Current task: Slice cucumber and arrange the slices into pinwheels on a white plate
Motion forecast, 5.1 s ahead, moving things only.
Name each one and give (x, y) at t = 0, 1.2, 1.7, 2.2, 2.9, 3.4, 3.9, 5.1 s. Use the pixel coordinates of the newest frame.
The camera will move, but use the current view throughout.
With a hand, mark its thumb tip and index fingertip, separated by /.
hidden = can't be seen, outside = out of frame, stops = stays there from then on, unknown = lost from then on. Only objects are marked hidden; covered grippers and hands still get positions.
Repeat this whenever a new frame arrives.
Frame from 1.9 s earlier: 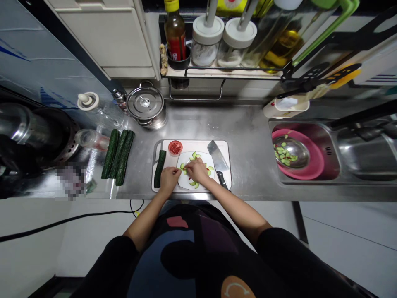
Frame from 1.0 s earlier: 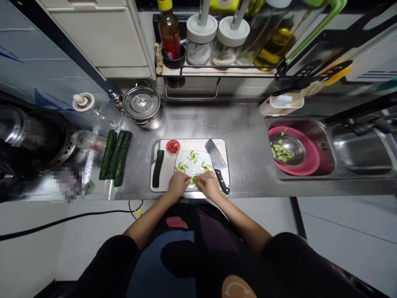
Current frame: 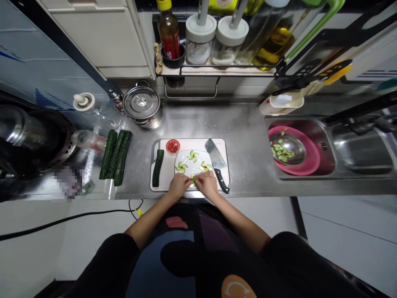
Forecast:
right hand: (195, 180)/(195, 183) (198, 182)/(193, 178) (199, 183)/(194, 179) (197, 189)/(193, 186) (198, 184)/(194, 180) (198, 183)/(194, 179) (198, 182)/(193, 179) (198, 189)/(194, 187)

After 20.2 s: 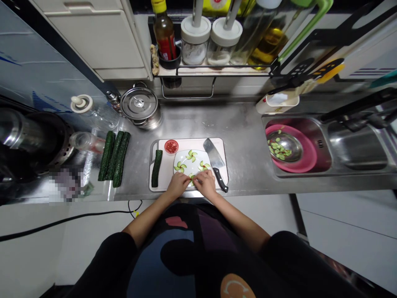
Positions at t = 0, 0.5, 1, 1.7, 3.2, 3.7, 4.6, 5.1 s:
left hand: (189, 180)/(190, 182) (190, 180)/(191, 181) (189, 181)/(191, 181) (189, 180)/(190, 182) (188, 181)/(188, 182) (188, 182)/(189, 183) (170, 186)/(168, 184) (173, 183)/(172, 181)
right hand: (193, 179)/(192, 181) (193, 180)/(192, 180) (192, 180)/(192, 179) (193, 179)/(192, 180) (196, 183)/(194, 184) (194, 185)/(192, 185) (218, 181)/(221, 179) (219, 179)/(220, 171)

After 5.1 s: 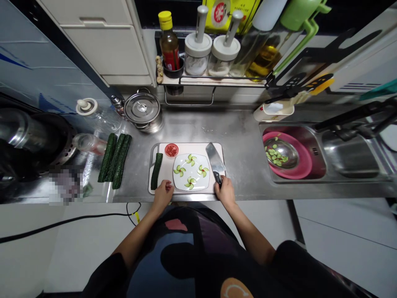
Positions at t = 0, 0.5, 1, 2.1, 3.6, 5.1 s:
left hand: (172, 187)/(171, 184) (174, 184)/(174, 179) (174, 183)/(173, 177) (172, 184)/(171, 178) (155, 180)/(152, 173) (177, 187)/(173, 183)
right hand: (217, 183)/(219, 176) (214, 182)/(210, 175) (209, 179)/(204, 174) (209, 179)/(204, 177) (204, 179)/(202, 172) (200, 180)/(201, 176)

